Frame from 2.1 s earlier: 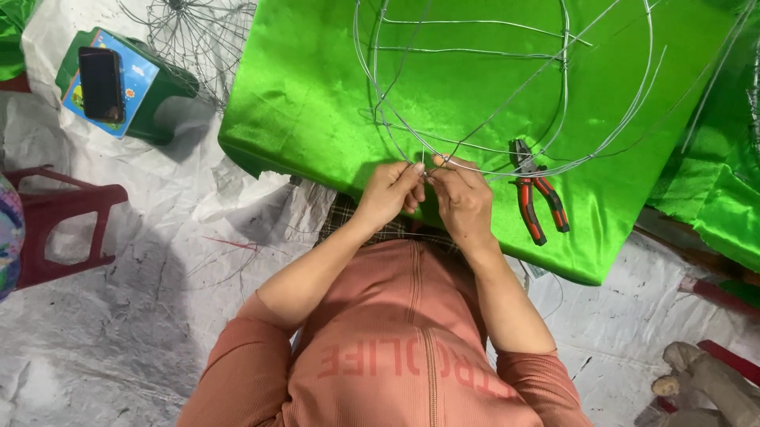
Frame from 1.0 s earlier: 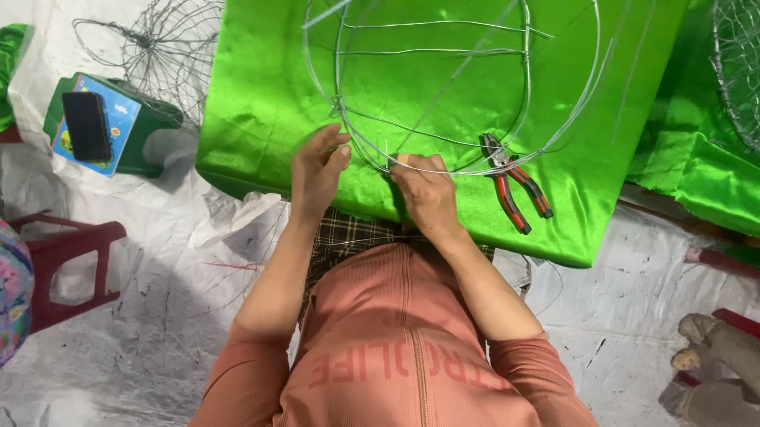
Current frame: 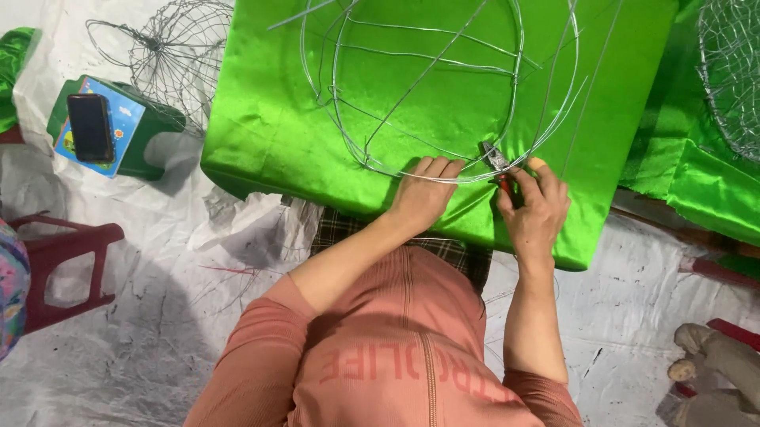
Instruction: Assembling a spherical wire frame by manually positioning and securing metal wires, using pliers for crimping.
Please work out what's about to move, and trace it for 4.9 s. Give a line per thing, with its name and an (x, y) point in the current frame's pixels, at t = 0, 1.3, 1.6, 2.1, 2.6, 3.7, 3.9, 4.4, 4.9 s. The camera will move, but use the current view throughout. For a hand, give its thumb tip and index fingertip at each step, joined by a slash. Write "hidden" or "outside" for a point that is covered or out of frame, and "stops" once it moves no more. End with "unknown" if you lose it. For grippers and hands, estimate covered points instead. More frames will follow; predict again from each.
round wire frame with loose ribs: (433, 69) (394, 45) (390, 47) (384, 43) (384, 42) (387, 43) (403, 24) (411, 22) (435, 33)
red and black pliers: (507, 176) (551, 173) stops
left hand: (452, 186)/(462, 165) (410, 180)/(414, 157) (417, 164)/(418, 135) (412, 163)/(411, 158) (409, 165)/(405, 159) (406, 170)/(394, 165) (400, 152)/(396, 137) (383, 137)/(372, 137) (341, 123)/(328, 107)
right hand: (506, 193)/(515, 173) (481, 110)/(477, 98) (456, 138)/(458, 136) (431, 131)/(428, 128) (430, 160)/(432, 153) (445, 143)/(456, 138) (448, 140)/(447, 129) (417, 140)/(422, 142) (409, 152)/(413, 151)

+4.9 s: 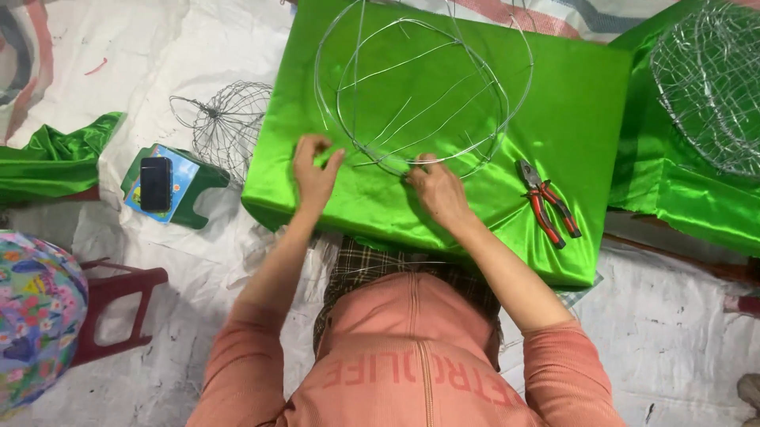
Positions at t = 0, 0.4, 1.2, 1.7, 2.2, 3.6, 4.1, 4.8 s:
round wire frame with loose ribs: (422, 85) (415, 88) (405, 101) (409, 99) (405, 100) (407, 102) (406, 102) (394, 96)
left hand: (350, 158)/(339, 146) (413, 190)/(408, 168) (389, 196)/(368, 188) (400, 193)/(392, 194) (401, 196)/(376, 194) (388, 189)/(363, 193) (382, 188)/(359, 186) (352, 171)/(349, 164)
right hand: (408, 180)/(412, 179) (409, 182)/(414, 186) (416, 190)/(423, 199) (406, 188)/(411, 191) (409, 193)/(419, 185) (420, 188)/(438, 189) (419, 189)/(437, 188) (392, 199)/(392, 188)

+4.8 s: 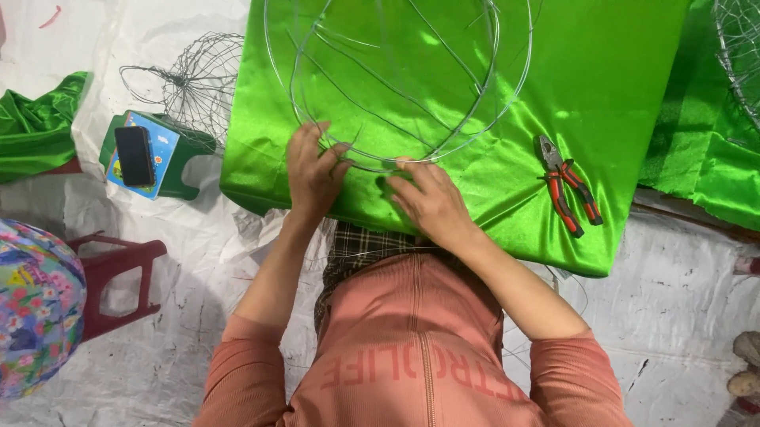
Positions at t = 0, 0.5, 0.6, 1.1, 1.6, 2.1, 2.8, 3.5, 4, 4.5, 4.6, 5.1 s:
round wire frame with loose ribs: (394, 65) (383, 60) (383, 53) (400, 75) (394, 80) (397, 79) (432, 109) (448, 117) (447, 124) (451, 124) (446, 120) (444, 122)
left hand: (347, 155)/(344, 147) (261, 117)/(250, 96) (256, 105)/(256, 85) (261, 86)/(269, 58) (265, 97)/(304, 106) (262, 89)/(303, 105) (324, 43)/(333, 20) (403, 50)/(406, 27) (401, 36)/(402, 38) (402, 27)/(402, 36) (399, 29)/(398, 41) (410, 60)/(413, 29)
right hand: (393, 193)/(393, 182) (534, 10)/(523, 11) outside (545, 36)/(535, 25) (540, 51)/(489, 34) (556, 56)/(504, 41) (554, 180)/(574, 165) (436, 229)/(441, 214) (421, 222)/(422, 216) (425, 223)/(427, 225) (425, 220)/(426, 219) (420, 220)/(419, 224)

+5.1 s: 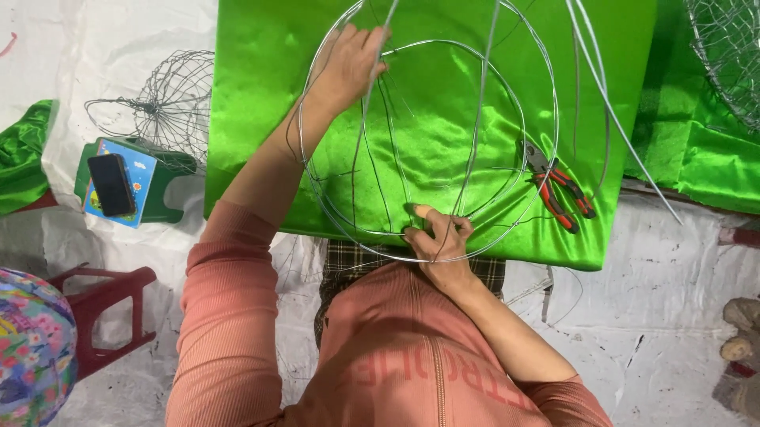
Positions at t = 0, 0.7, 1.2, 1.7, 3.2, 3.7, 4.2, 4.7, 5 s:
round wire frame with loose ribs: (424, 130) (423, 140) (419, 140) (418, 138) (413, 124) (403, 121) stops
left hand: (384, 69)/(383, 37) (381, 33)/(378, 43) (389, 62)/(385, 30) (387, 66)/(377, 10) (369, 113)/(382, 78) (267, 59)/(274, 46) (217, 164)/(218, 149) (300, 25)/outside (322, 17)/outside
right hand: (409, 231)/(407, 236) (399, 239)/(405, 241) (400, 239)/(400, 243) (397, 239)/(400, 238) (391, 222)/(393, 227) (400, 237)/(401, 209) (592, 174)/(587, 166) (462, 41)/(447, 12) outside

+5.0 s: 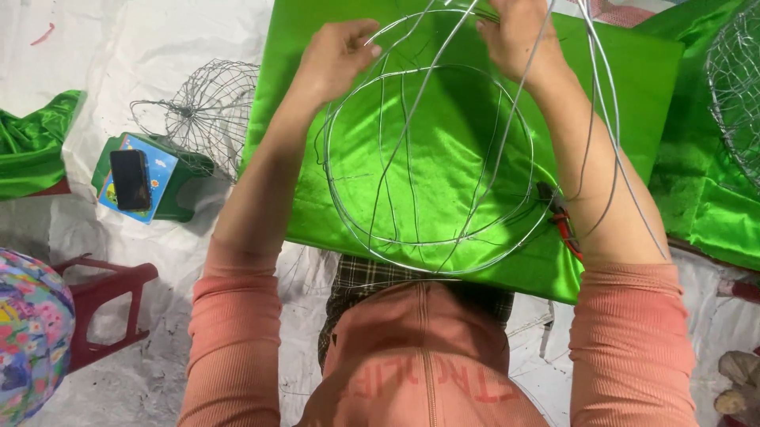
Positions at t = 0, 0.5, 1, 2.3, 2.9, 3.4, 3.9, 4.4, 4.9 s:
round wire frame with loose ribs: (436, 148) (435, 152) (435, 156) (435, 157) stops
left hand: (377, 49)/(377, 24) (375, 41)/(382, 34) (374, 45)/(382, 39) (369, 45)/(379, 43) (373, 48)/(387, 50) (375, 54)/(384, 43) (273, 194)/(273, 178) (325, 237)/(306, 201) (371, 256)/(361, 237)
right hand: (478, 23)/(480, 1) (474, 26)/(469, 21) (475, 22)/(466, 24) (464, 33)/(457, 24) (459, 32)/(470, 36) (453, 37)/(461, 21) (617, 189)/(618, 172) (561, 230)/(560, 199) (541, 220)/(543, 209)

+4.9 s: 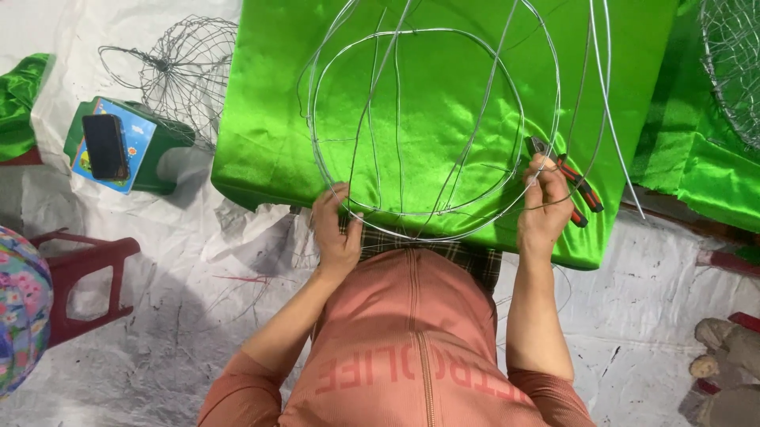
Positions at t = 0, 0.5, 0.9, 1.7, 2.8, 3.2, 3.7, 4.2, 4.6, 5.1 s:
round wire frame with loose ribs: (427, 116) (425, 115) (422, 112) (422, 115) (417, 109) (416, 103) (400, 81) (397, 80) (395, 82) (396, 91)
left hand: (359, 213)/(349, 193) (375, 213)/(380, 209) (370, 211)/(379, 209) (371, 218)/(359, 198) (311, 189)/(299, 165) (334, 172)/(314, 147) (277, 40)/outside (249, 94)/(234, 61) (272, 84)/(257, 56) (294, 85)/(261, 60)
right hand: (532, 176)/(534, 164) (507, 173)/(525, 154) (504, 163)/(540, 132) (527, 211)/(550, 195) (575, 181)/(572, 180) (536, 2)/outside (539, 123)/(556, 75) (508, 0)/outside (472, 31)/outside (461, 37)/outside

